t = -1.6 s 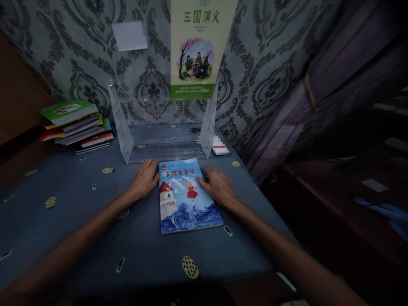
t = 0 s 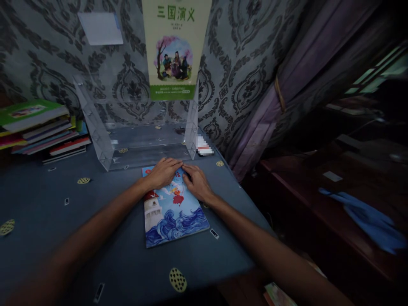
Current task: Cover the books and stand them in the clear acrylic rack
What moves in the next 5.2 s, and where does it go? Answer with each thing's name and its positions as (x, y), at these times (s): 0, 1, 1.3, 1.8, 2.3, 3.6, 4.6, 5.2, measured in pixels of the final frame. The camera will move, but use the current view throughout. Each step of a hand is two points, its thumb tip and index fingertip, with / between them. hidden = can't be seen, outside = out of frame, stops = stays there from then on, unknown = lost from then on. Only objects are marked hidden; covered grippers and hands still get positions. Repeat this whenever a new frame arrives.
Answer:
left hand: (173, 171)/(183, 165) (175, 175)/(186, 172) (176, 176)/(187, 174) (176, 181)/(189, 179) (177, 184)/(190, 183) (187, 201)/(199, 203) (192, 227)/(208, 230) (184, 240)/(202, 234)
right hand: (182, 175)/(178, 166) (185, 182)/(179, 174) (186, 184)/(180, 176) (188, 188)/(181, 181) (191, 189)/(184, 188) (199, 212)/(190, 208) (210, 242)/(199, 232) (209, 245)/(196, 230)

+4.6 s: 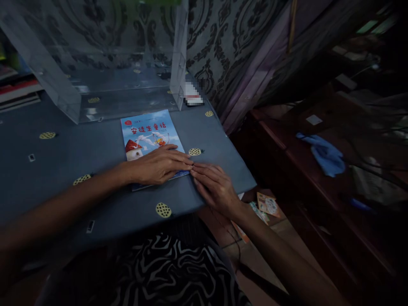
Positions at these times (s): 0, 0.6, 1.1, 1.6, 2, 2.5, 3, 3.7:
blue fairy tale book: (154, 150) (153, 148) (152, 147) (149, 149) (152, 150) (157, 153) (155, 149) (158, 137)
left hand: (178, 170)/(194, 172) (171, 181)/(188, 175) (152, 196)/(166, 185) (130, 204)/(141, 193) (124, 203)/(143, 190) (133, 169)/(145, 160) (130, 137)/(129, 127) (128, 94)/(138, 109)
right hand: (195, 180)/(185, 173) (195, 183)/(183, 171) (193, 182)/(181, 173) (145, 199)/(129, 186) (125, 154)/(114, 143) (152, 137)/(151, 123) (166, 167)/(159, 148) (182, 117)/(166, 121)

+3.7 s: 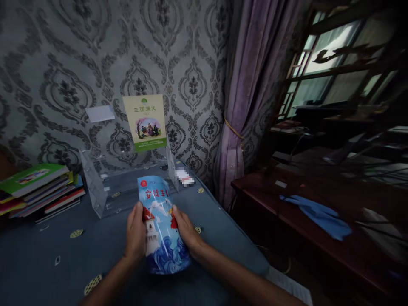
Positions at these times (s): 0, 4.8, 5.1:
blue fairy tale book: (161, 224) (150, 126) (150, 126)
left hand: (142, 199)/(147, 204) (138, 128)/(133, 123) (138, 127)/(133, 123)
right hand: (175, 206)/(166, 207) (159, 124)/(160, 123) (159, 123)/(160, 124)

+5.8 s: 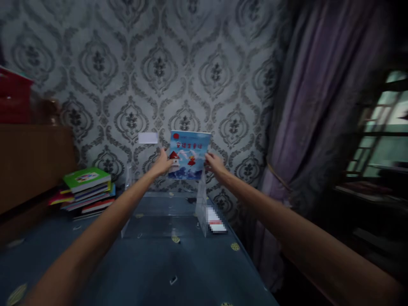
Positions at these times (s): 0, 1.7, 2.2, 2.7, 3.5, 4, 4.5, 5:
bright green book with cartoon picture: (87, 178) (85, 177) (84, 178) (81, 181) (62, 258) (62, 282) outside outside
left hand: (172, 161)/(169, 149) (72, 191)/(73, 185) (71, 194)/(71, 186) (76, 194)/(79, 181) (57, 247)/(61, 233) (66, 244)/(71, 234) (118, 265)/(122, 248) (174, 258)/(177, 245)

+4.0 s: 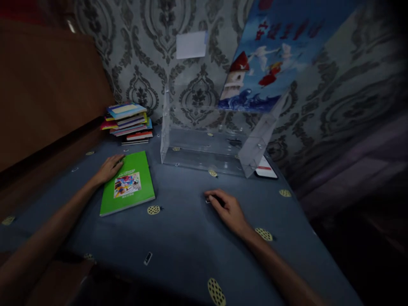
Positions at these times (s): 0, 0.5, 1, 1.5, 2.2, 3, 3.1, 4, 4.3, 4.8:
bright green book with cartoon picture: (127, 183) (161, 218) (225, 234) (233, 234) (234, 236) (230, 237) stops
left hand: (123, 162)/(125, 156) (164, 183)/(166, 172) (215, 189)/(218, 180) (211, 184)/(218, 178) (206, 182)/(213, 186) (238, 191)/(249, 194) (241, 192)/(254, 193) (241, 191)/(257, 192) (237, 193)/(246, 187) (219, 186)/(221, 180)
right hand: (209, 196)/(203, 196) (215, 198)/(208, 192) (246, 197)/(239, 189) (260, 197)/(253, 190) (256, 199)/(249, 188) (259, 200)/(254, 184) (260, 200)/(257, 184) (261, 202)/(252, 191) (258, 204)/(249, 193) (250, 204)/(243, 190)

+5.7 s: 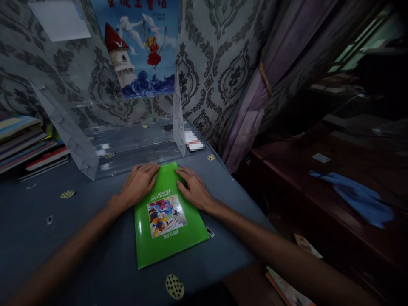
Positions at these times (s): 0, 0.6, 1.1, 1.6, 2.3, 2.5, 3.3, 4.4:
left hand: (157, 175)/(162, 168) (173, 176)/(180, 168) (176, 181)/(184, 175) (177, 185)/(186, 179) (179, 192)/(188, 185) (180, 194)/(188, 186) (183, 199)/(190, 189) (187, 208)/(197, 198)
right hand: (177, 182)/(173, 170) (180, 199)/(178, 181) (180, 199)/(176, 181) (181, 200)/(177, 182) (185, 206)/(179, 190) (187, 207)/(180, 191) (197, 257)/(186, 201) (192, 249)/(185, 208)

